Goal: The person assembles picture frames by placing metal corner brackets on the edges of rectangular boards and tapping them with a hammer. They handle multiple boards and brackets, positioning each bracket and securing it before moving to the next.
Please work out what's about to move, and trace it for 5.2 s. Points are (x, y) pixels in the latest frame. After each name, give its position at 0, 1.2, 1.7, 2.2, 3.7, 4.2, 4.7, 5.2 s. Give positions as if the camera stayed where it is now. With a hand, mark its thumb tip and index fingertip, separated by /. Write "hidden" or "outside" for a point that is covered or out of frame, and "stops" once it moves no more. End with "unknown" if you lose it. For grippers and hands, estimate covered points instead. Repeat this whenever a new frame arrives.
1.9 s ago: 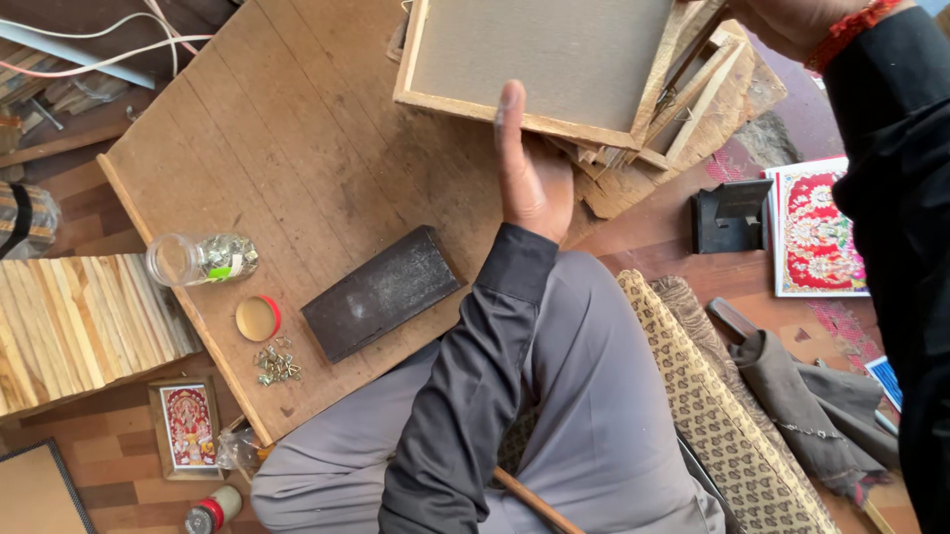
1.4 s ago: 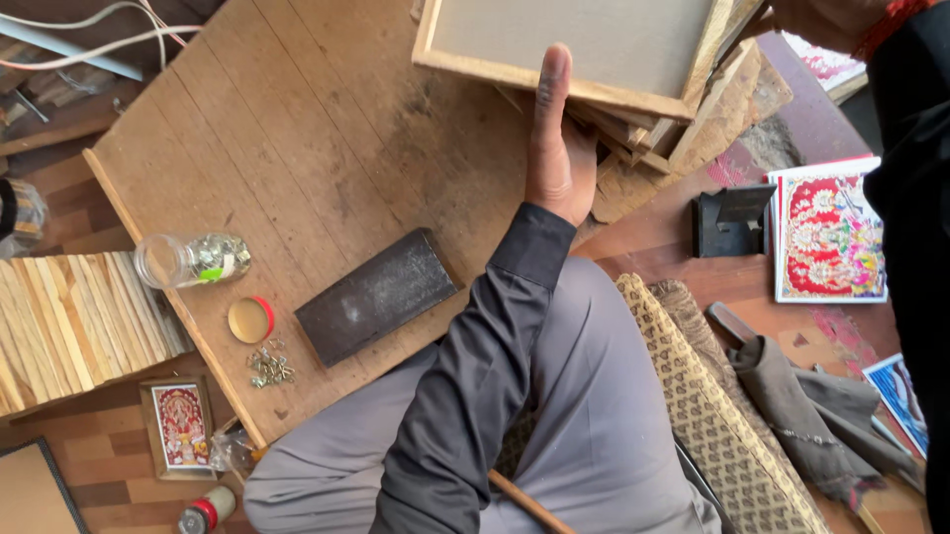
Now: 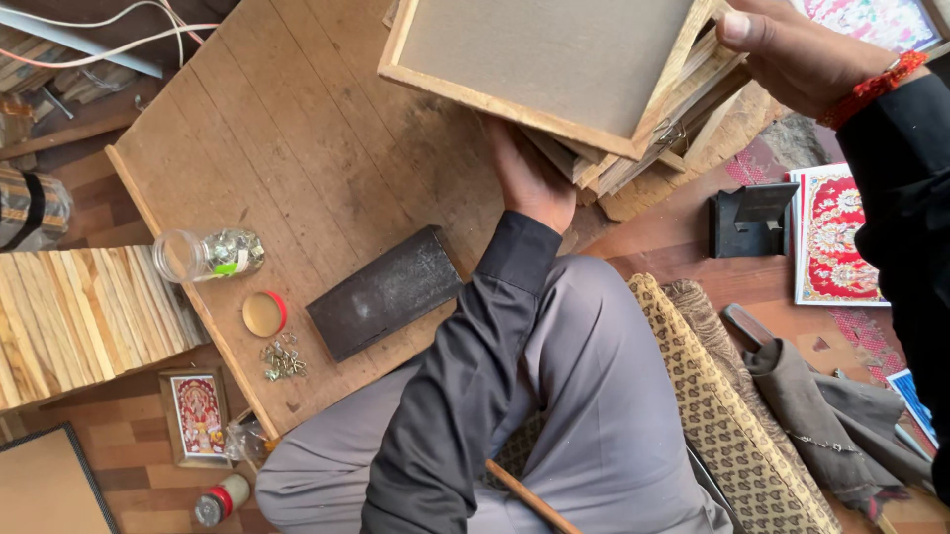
stack of wooden frames: (557, 74) (698, 60) hidden hidden (537, 130) stops
orange-backed wooden frame: hidden hidden outside hidden (297, 504) outside (239, 494) (232, 491)
small metal hanger bracket: hidden hidden hidden hidden (394, 500) outside (214, 500) (215, 478)
right hand: (734, 44)/outside outside unknown

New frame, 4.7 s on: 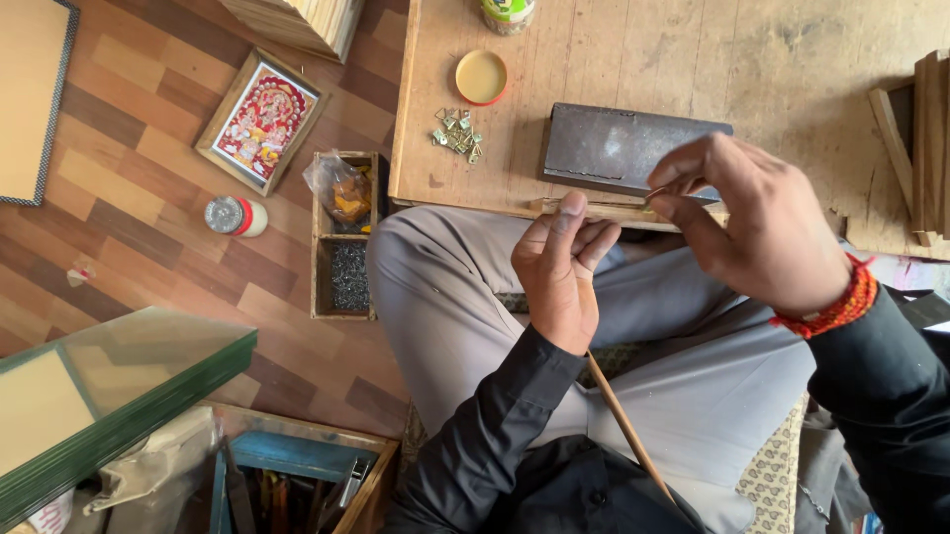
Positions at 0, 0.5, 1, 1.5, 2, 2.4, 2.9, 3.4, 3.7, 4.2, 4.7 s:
orange-backed wooden frame: (616, 209) (613, 203) (615, 186) (649, 203) (646, 198) (655, 201) (698, 139) (669, 119) (665, 117) (659, 120) (665, 101)
small metal hanger bracket: (655, 191) (645, 177) (647, 182) (649, 187) (652, 192) (656, 195) (716, 219) (670, 212) (673, 207) (677, 199) (681, 191)
left hand: (572, 204)/(584, 213) (582, 201)/(589, 206) (579, 185)/(596, 184) (580, 193)/(591, 192) (582, 195)/(599, 197) (327, 215)/(336, 224) (357, 274)/(359, 274) (362, 271)/(348, 281) (331, 251)/(325, 245) (569, 175)/(568, 161) (656, 169)/(663, 154)
right hand: (655, 202)/(666, 176) (665, 177)/(674, 166) (637, 212)/(600, 170) (630, 195)/(651, 175) (651, 203)/(660, 168) (661, 223)/(663, 176) (744, 210)/(740, 190) (668, 227)/(680, 204) (665, 212)/(680, 194) (663, 212)/(680, 196) (686, 296)/(696, 260)

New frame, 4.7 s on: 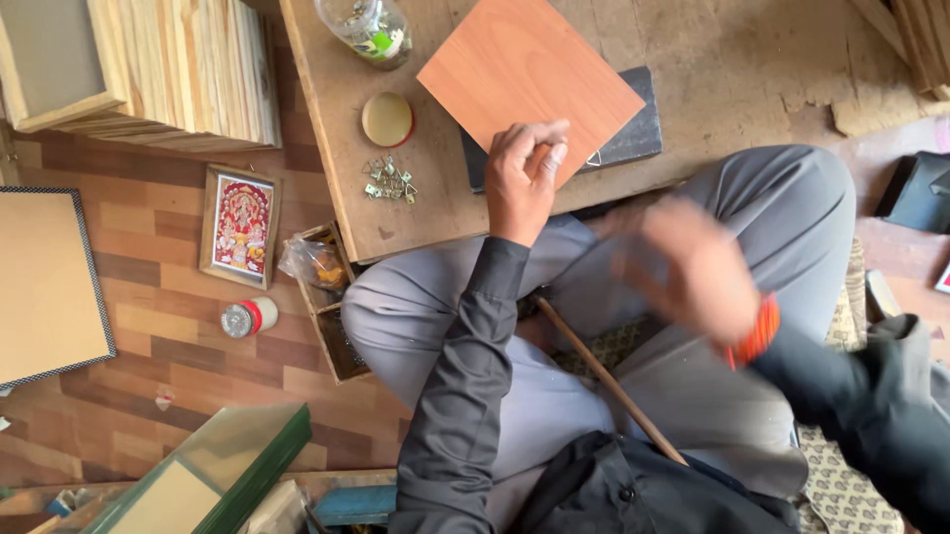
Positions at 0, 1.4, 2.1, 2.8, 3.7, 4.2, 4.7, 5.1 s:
orange-backed wooden frame: (530, 86) (532, 88) (530, 92) (530, 97) (651, 50) outside stops
speckled pale green-backed wooden frame: (56, 56) (56, 56) (56, 56) (56, 56) (56, 56) (56, 56) (52, 146) (47, 228)
wooden-handled hammer: (606, 378) (672, 199) (669, 192) (676, 268) (603, 363) stops
small metal hanger bracket: (594, 159) (598, 158) (599, 155) (601, 158) (684, 185) hidden hidden hidden
left hand: (561, 146)/(560, 130) (595, 154)/(581, 152) (568, 156)/(574, 108) (584, 170)/(589, 133) (420, 184)/(377, 162) (228, 173)/(162, 150) (158, 120)/(144, 106) (92, 284)/(75, 265)
right hand: (624, 269)/(614, 235) (725, 312)/(721, 261) (717, 302)/(713, 257) (708, 362)/(712, 305) (704, 124)/(703, 113) outside (454, 161)/(437, 149) (410, 157)/(407, 150)

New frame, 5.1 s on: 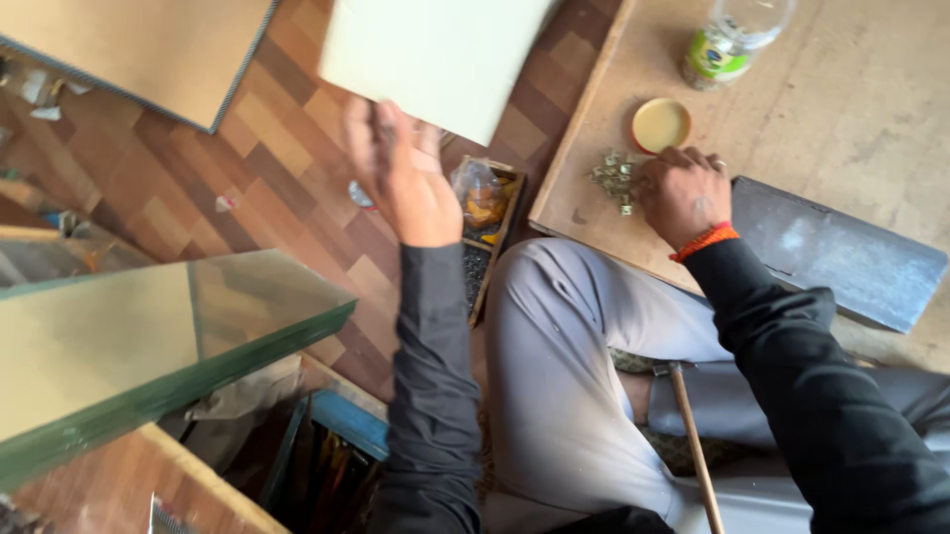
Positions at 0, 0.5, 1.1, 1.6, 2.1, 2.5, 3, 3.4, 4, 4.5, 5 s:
speckled pale green-backed wooden frame: (433, 52) (581, 184) (728, 364) (774, 366) (765, 309) (845, 335) (874, 332) outside (847, 240) (866, 234) (866, 233)
small metal hanger bracket: hidden hidden (850, 428) (809, 399) (832, 367) (850, 342) (873, 310) hidden hidden hidden hidden
left hand: (386, 115)/(369, 84) (490, 244)/(492, 218) (660, 391)/(660, 355) (745, 391)/(735, 345) (778, 326)/(766, 304) (772, 326)/(770, 299) (462, 285)/(463, 281) (464, 290)/(462, 288) (499, 247)/(495, 239) (656, 247)/(656, 238) (456, 272)/(454, 271)
right hand: (641, 188)/(642, 180) (769, 232)/(774, 213) (858, 436)/(869, 430) (825, 406)/(856, 396) (833, 378)/(813, 334) (889, 372)/outside (936, 357)/(888, 304) outside (864, 338)/(876, 295) (883, 329)/(892, 287) (843, 324)/(865, 303)

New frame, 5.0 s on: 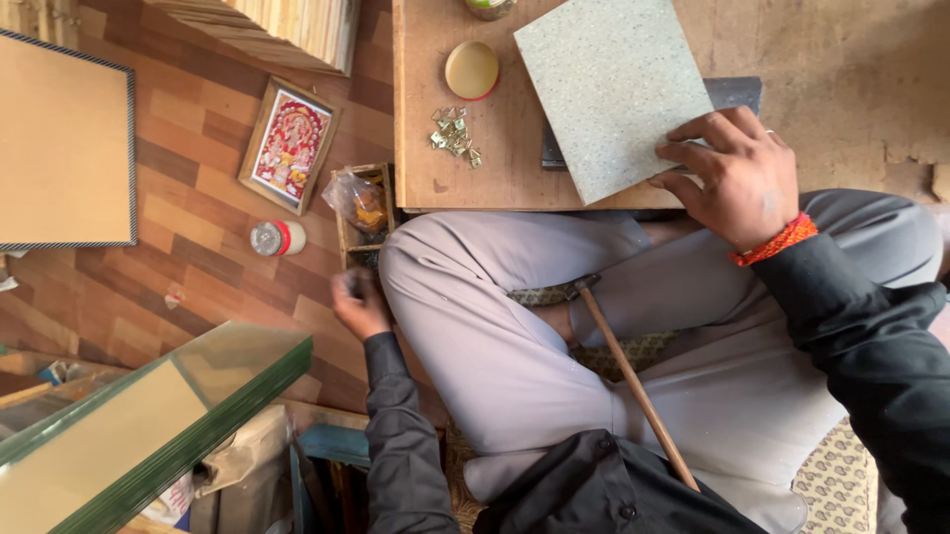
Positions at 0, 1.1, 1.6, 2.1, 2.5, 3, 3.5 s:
wooden-handled hammer: (635, 383) (617, 352) (733, 223) (723, 229) (805, 214) (729, 228) (709, 307)
left hand: (364, 269)/(362, 269) (659, 159)/(650, 158) (659, 160)/(651, 158) (657, 158)/(650, 155) (625, 166)/(651, 133) (628, 168)/(656, 124) (644, 171)/(663, 136)
right hand: (656, 178)/(661, 152) (647, 433)/(637, 351) (756, 336)/(767, 288) (747, 332)/(764, 289) (784, 329)/(821, 293) (762, 326)/(762, 289) (715, 404)/(732, 341)

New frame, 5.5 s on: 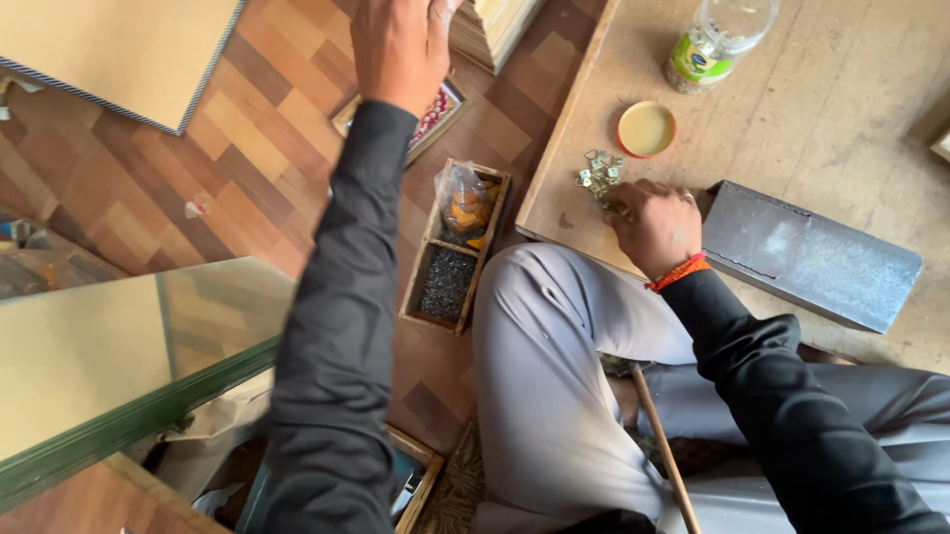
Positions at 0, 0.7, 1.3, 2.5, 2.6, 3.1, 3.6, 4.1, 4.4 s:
beige-backed wooden frame: hidden (682, 202) (711, 379) (750, 316) (751, 309) (769, 284) (762, 274) (764, 279) (777, 291)
small metal hanger bracket: hidden (864, 356) (761, 504) (816, 325) (817, 314) (838, 289) (825, 292) (813, 295) (807, 296)
left hand: outside (522, 245)/(535, 214) (651, 394)/(663, 376) (763, 321)/(764, 315) (769, 312)/(770, 310) (789, 286)/(792, 285) (782, 282)/(790, 284) (779, 281)/(787, 282) (783, 285)/(784, 289)
right hand: (606, 217)/(610, 202) (887, 313)/(887, 314) (783, 521)/(769, 506) (823, 329)/(859, 309) (823, 316)/(874, 304) (852, 288)/(878, 293) (846, 289)/(829, 287) (823, 328)/(825, 288) (850, 352)/(841, 297)

